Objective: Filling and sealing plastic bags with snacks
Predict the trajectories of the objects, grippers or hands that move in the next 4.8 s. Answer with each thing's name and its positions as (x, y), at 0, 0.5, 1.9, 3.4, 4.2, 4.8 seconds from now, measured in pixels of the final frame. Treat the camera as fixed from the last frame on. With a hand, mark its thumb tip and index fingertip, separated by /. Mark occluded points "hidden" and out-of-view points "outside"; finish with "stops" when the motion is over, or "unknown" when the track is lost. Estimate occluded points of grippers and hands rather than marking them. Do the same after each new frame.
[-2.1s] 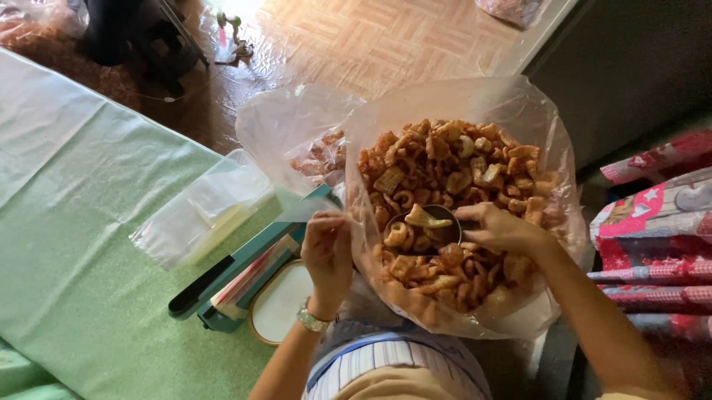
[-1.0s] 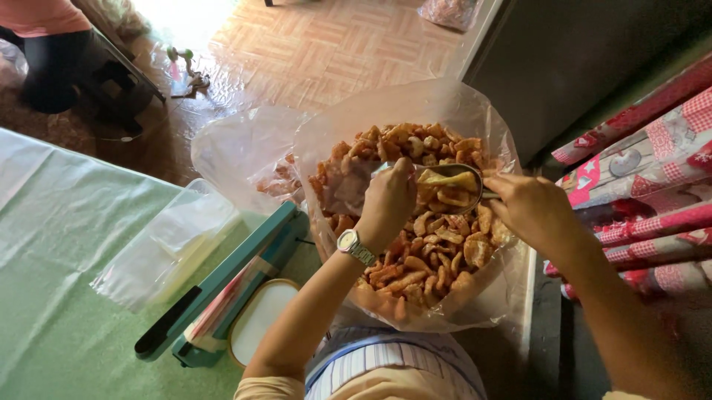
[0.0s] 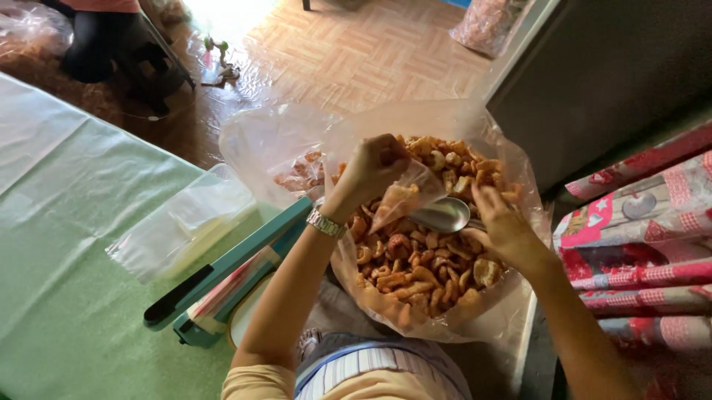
small clear plastic snack bag: (400, 198) (359, 211) (341, 241) (265, 301) (268, 315) (274, 303)
left hand: (410, 165)/(409, 158) (333, 227)/(380, 205) (264, 320)/(272, 229) (241, 303)/(235, 294) (220, 315)/(215, 325) (219, 301)/(210, 302)
right hand: (465, 235)/(471, 197) (356, 185)/(377, 181) (354, 262)/(357, 216) (249, 299)/(242, 292) (251, 289)/(255, 288) (248, 273)/(248, 272)

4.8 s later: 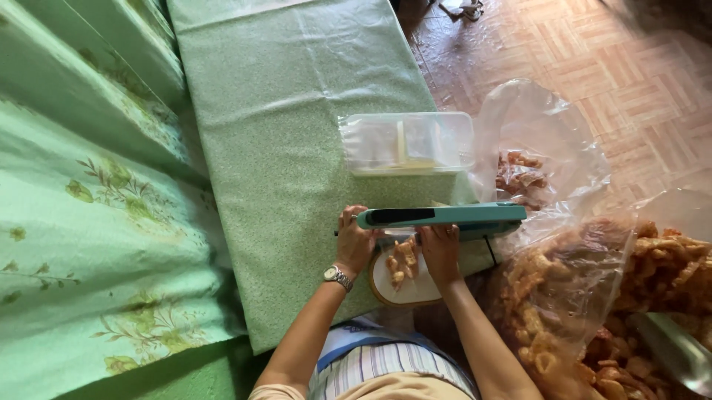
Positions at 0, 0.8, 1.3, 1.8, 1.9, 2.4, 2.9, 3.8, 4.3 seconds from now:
left hand: (379, 228)/(373, 223) (389, 220)/(392, 220) (380, 204)/(384, 210) (398, 214)/(395, 213) (399, 213)/(396, 212) (400, 213)/(395, 204) (384, 186)/(380, 191) (389, 192)/(377, 201) (389, 192)/(377, 201)
right hand: (418, 227)/(420, 226) (431, 250)/(426, 245) (373, 190)/(387, 160) (373, 187)/(385, 158) (374, 187)/(384, 158) (374, 184)/(384, 158) (380, 184)/(372, 166) (401, 242)/(404, 254) (396, 247)/(405, 255)

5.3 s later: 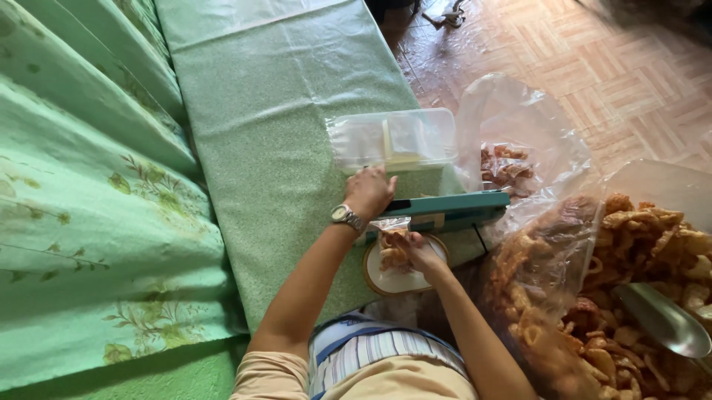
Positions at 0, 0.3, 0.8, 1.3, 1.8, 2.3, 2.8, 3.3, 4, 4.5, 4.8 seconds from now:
metal scoop: (673, 326) (673, 326) (673, 326) (673, 326) (673, 326) (673, 326) (673, 326) (673, 326) (658, 325) (647, 324) (657, 338)
small clear plastic snack bag: (393, 246) (394, 244) (400, 245) (431, 263) (566, 126) hidden hidden hidden hidden hidden hidden
small clear plastic snack bag: hidden hidden hidden hidden hidden hidden (403, 144) (415, 129) (610, 207) (597, 281) (503, 298)
left hand: (398, 182)/(385, 187) (363, 172)/(367, 170) (380, 217)/(369, 201) (420, 271)/(427, 252) (383, 152)/(385, 143) (385, 146)/(412, 122) (393, 148)/(401, 146) (402, 129)/(407, 129) (590, 229)/(587, 218) (581, 280)/(588, 281) (481, 304)/(474, 307)
right hand: (393, 230)/(398, 240) (389, 240)/(400, 239) (394, 247)/(396, 243) (431, 283)/(436, 265) (506, 166)/(577, 164) (407, 160)/(407, 145) (407, 154)/(410, 150) (420, 135)/(422, 132) (626, 230)/(634, 222) (670, 364)/(676, 356) (689, 367)/(690, 339)

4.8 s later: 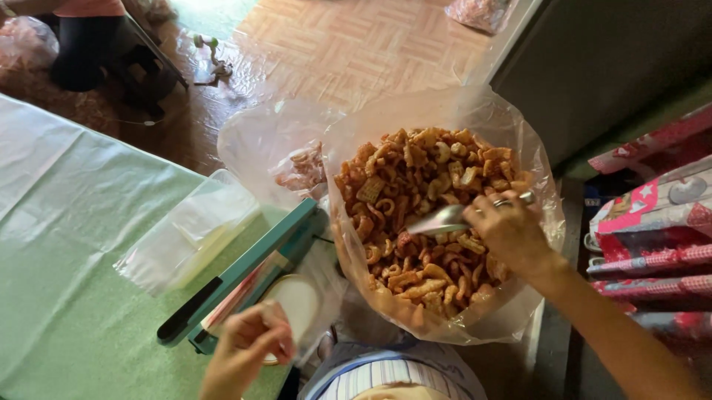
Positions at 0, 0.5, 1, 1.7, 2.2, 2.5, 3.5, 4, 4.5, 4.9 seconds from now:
metal scoop: (458, 219) (427, 226) (437, 238) (437, 244) (455, 230) (472, 230) (488, 222) (481, 210) (466, 204) (451, 237)
small clear plastic snack bag: (306, 309) (392, 337) (399, 334) (396, 333) (311, 254) (387, 187) (384, 195) (408, 205) (400, 210) (403, 213)
left hand: (289, 332)/(289, 337) (413, 341)/(418, 340) (410, 329)/(415, 325) (392, 333)/(387, 334) (313, 264)/(315, 262) (400, 204)/(406, 201) (438, 197)/(437, 202) (443, 195)/(439, 197) (397, 176)/(401, 167) (415, 179)/(413, 174)
right hand: (483, 223)/(467, 206) (460, 217)/(438, 222) (454, 239)/(440, 239) (464, 243)/(448, 229) (485, 237)/(470, 221) (503, 241)/(491, 225) (519, 248)/(515, 219) (536, 216)/(524, 215) (510, 222)/(492, 205) (434, 233)/(438, 200)

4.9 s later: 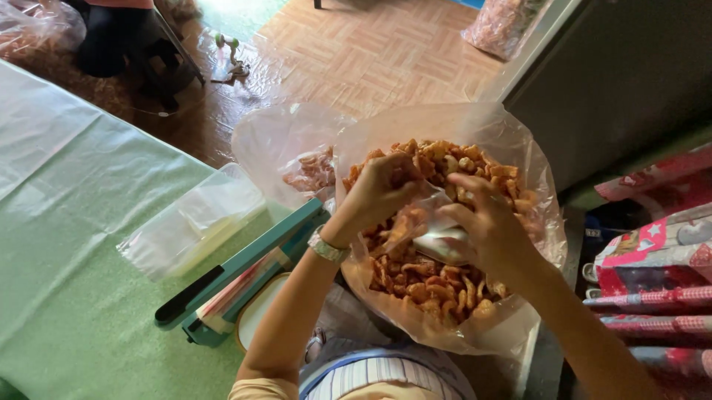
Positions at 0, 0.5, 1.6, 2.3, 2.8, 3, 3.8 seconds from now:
small clear plastic snack bag: (409, 220) (373, 232) (303, 264) (270, 301) (268, 311) (265, 304) (261, 304)
left hand: (425, 187)/(422, 182) (362, 264)/(397, 201) (291, 317)/(323, 251) (282, 336)/(228, 280) (267, 325)/(246, 294) (247, 321)/(236, 297) (257, 329)/(240, 306)
right hand: (438, 242)/(444, 211) (393, 192)/(388, 179) (329, 317)/(326, 191) (278, 310)/(274, 273) (276, 331)/(271, 274) (280, 302)/(273, 270) (292, 294)/(278, 286)

